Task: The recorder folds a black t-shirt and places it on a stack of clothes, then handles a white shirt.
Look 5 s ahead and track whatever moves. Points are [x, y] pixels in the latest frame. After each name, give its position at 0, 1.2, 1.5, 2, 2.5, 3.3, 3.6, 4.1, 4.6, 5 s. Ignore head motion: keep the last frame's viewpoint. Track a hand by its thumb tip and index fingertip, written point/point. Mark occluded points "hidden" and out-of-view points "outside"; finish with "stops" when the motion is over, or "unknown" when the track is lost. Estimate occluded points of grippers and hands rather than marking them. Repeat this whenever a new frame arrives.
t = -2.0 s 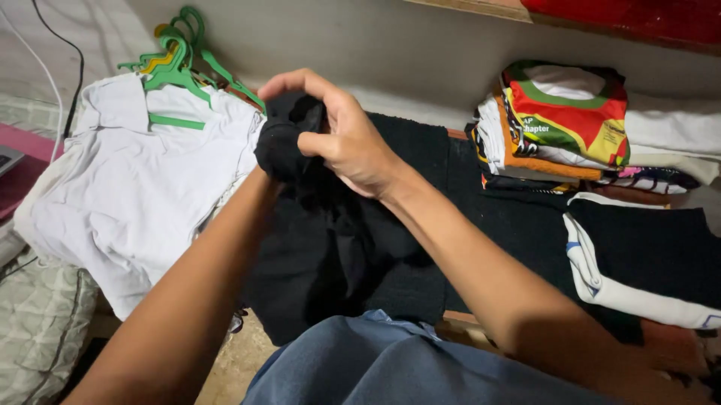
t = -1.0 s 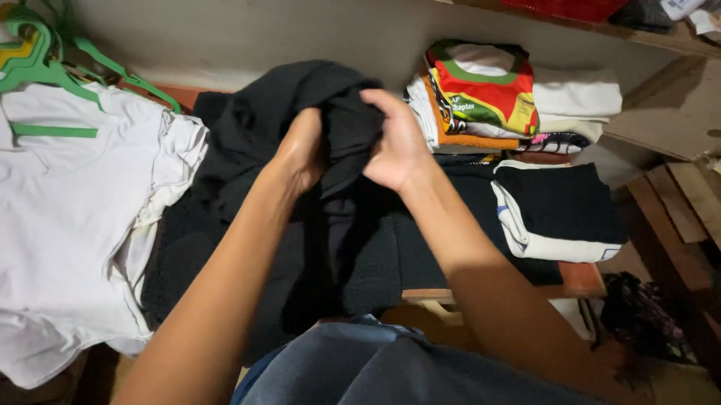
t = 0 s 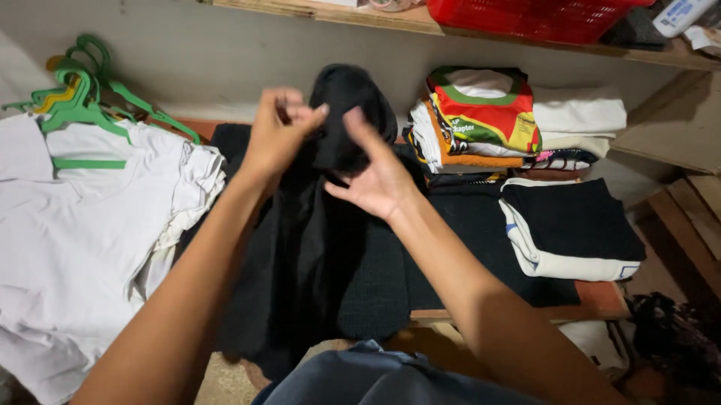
black t-shirt: [310, 208] [294, 149] [287, 160] [365, 187] [305, 214] [315, 211] [300, 220] [320, 208] [303, 227] [293, 202]
left hand: [318, 110]/[300, 98] [280, 95]/[310, 101] [277, 122]/[289, 125] [211, 128]/[202, 141] [319, 193]/[318, 168] [304, 185]/[324, 188] [328, 175]/[338, 174] [152, 102]/[178, 103] [226, 193]/[235, 206] [152, 130]/[216, 140]
right hand: [362, 121]/[332, 131] [264, 155]/[340, 111] [326, 132]/[317, 131] [479, 102]/[461, 98] [326, 151]/[312, 153] [309, 149]/[309, 152] [279, 153]/[259, 151] [370, 149]/[357, 130] [360, 208]/[353, 186] [377, 173]/[365, 161]

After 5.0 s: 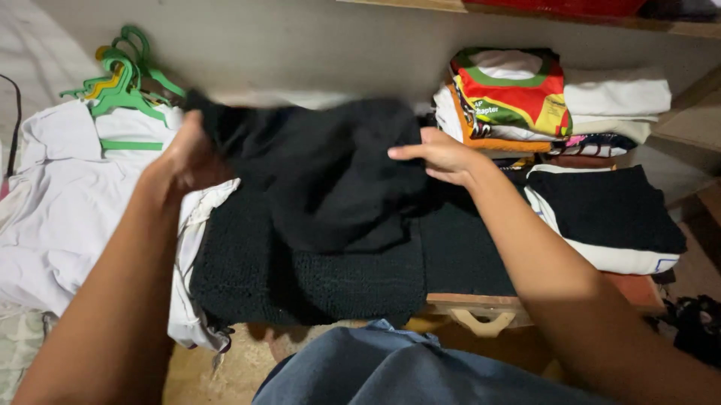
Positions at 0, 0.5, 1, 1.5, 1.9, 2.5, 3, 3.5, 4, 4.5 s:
black t-shirt: [321, 169] [340, 191] [313, 167] [325, 161] [241, 120] [305, 182] [322, 194] [350, 198] [329, 281] [373, 366]
left hand: [195, 97]/[251, 108] [242, 156]/[242, 163] [198, 148]/[204, 155] [319, 183]/[292, 125] [240, 84]/[245, 85] [250, 115]/[239, 112] [356, 153]/[349, 155] [314, 110]/[305, 116] [269, 151]/[238, 160] [227, 120]/[252, 122]
right hand: [403, 141]/[392, 131] [390, 152]/[390, 141] [391, 193]/[397, 172] [330, 122]/[320, 121] [323, 190]/[320, 139] [402, 147]/[406, 85] [455, 92]/[459, 49] [484, 120]/[496, 87] [487, 228]/[503, 190] [462, 318]/[445, 271]

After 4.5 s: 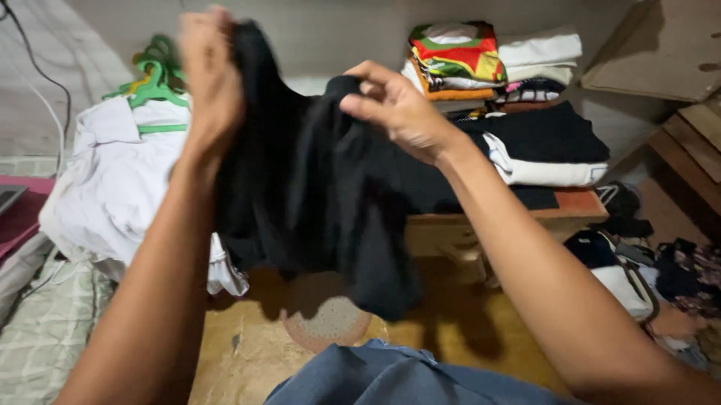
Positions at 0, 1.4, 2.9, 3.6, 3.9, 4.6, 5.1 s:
black t-shirt: [315, 186] [226, 165] [266, 181] [249, 189] [273, 203] [267, 200] [280, 201]
left hand: [217, 15]/[232, 31] [79, 72]/[99, 73] [138, 94]/[156, 108] [116, 108]/[110, 96] [152, 128]/[140, 142] [144, 135]/[135, 129] [183, 128]/[169, 122]
right hand: [346, 104]/[339, 90] [354, 107]/[333, 70] [340, 97]/[344, 108] [381, 135]/[373, 111] [384, 119]/[388, 113] [379, 90]/[378, 77] [376, 97]/[377, 91]

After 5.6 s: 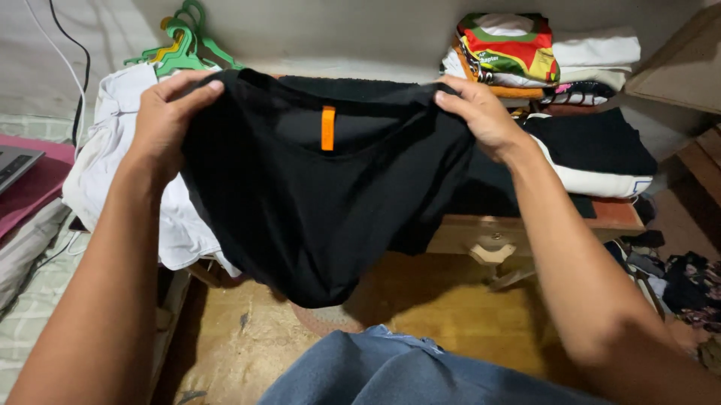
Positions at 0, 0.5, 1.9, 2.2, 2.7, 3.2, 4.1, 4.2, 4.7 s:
black t-shirt: [321, 191] [319, 196] [313, 202] [325, 198] [327, 187] [314, 121] [322, 195] [317, 194] [319, 184]
left hand: [214, 86]/[219, 78] [215, 91]/[218, 90] [194, 123]/[181, 133] [198, 125]/[186, 122] [168, 116]/[165, 119] outside [247, 170]/[249, 176] [237, 158]/[235, 165] [230, 169]/[235, 178]
right hand: [437, 100]/[423, 88] [426, 121]/[423, 103] [451, 103]/[454, 101] [447, 101]/[452, 95] [441, 97]/[441, 92] outside [394, 196]/[399, 188] [387, 193]/[387, 190] [397, 150]/[393, 159]

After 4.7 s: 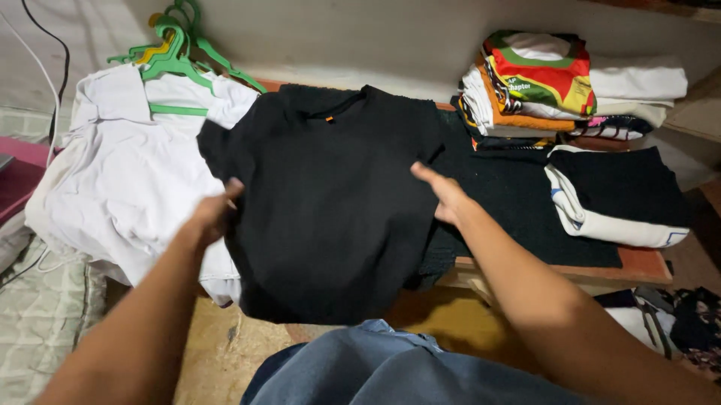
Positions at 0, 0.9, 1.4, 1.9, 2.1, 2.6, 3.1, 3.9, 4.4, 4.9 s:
black t-shirt: [327, 202] [318, 156] [323, 129] [328, 118] [331, 112] [342, 117] [369, 137] [392, 176] [396, 192] [369, 192]
left hand: [230, 182]/[234, 190] [299, 226]/[268, 194] [311, 167]/[304, 160] [272, 148]/[260, 127] [271, 132]/[253, 109] [261, 79]/[253, 86] [240, 148]/[242, 136] [231, 150]/[221, 155] [184, 221]/[193, 197] [186, 249]/[184, 238]
right hand: [414, 172]/[407, 179] [360, 235]/[380, 167] [374, 163]/[380, 142] [382, 156]/[410, 102] [390, 137]/[413, 104] [414, 106]/[437, 78] [500, 136]/[488, 107] [588, 128]/[573, 115] [571, 194]/[577, 162] [549, 215]/[531, 190]

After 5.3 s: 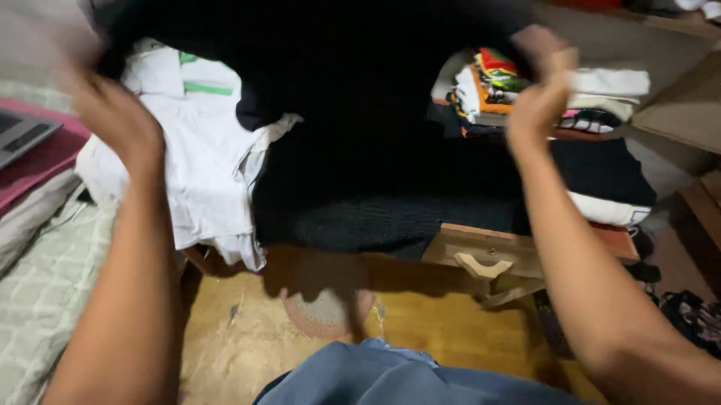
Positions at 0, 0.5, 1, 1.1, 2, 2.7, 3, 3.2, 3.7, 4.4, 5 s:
black t-shirt: [327, 62] [344, 150] [348, 119] [355, 128] [359, 149] [312, 124] [289, 149] [316, 181] [299, 190] [296, 162] [312, 160]
left hand: [130, 98]/[127, 89] [220, 171]/[224, 158] [339, 142]/[319, 149] [315, 147]/[278, 156] [267, 127]/[292, 112] [43, 119]/[98, 112] [37, 82]/[92, 82] [155, 100]/[175, 110] [107, 116]/[115, 123] [7, 59]/[16, 63] [60, 91]/[74, 94]
right hand: [486, 119]/[478, 122] [447, 199]/[446, 169] [379, 176]/[343, 157] [396, 186]/[350, 180] [563, 123]/[545, 130] [529, 117]/[523, 109] [526, 137]/[517, 127] [494, 133]/[481, 134] [486, 151]/[473, 156] [549, 111]/[549, 104] [496, 108]/[508, 88]

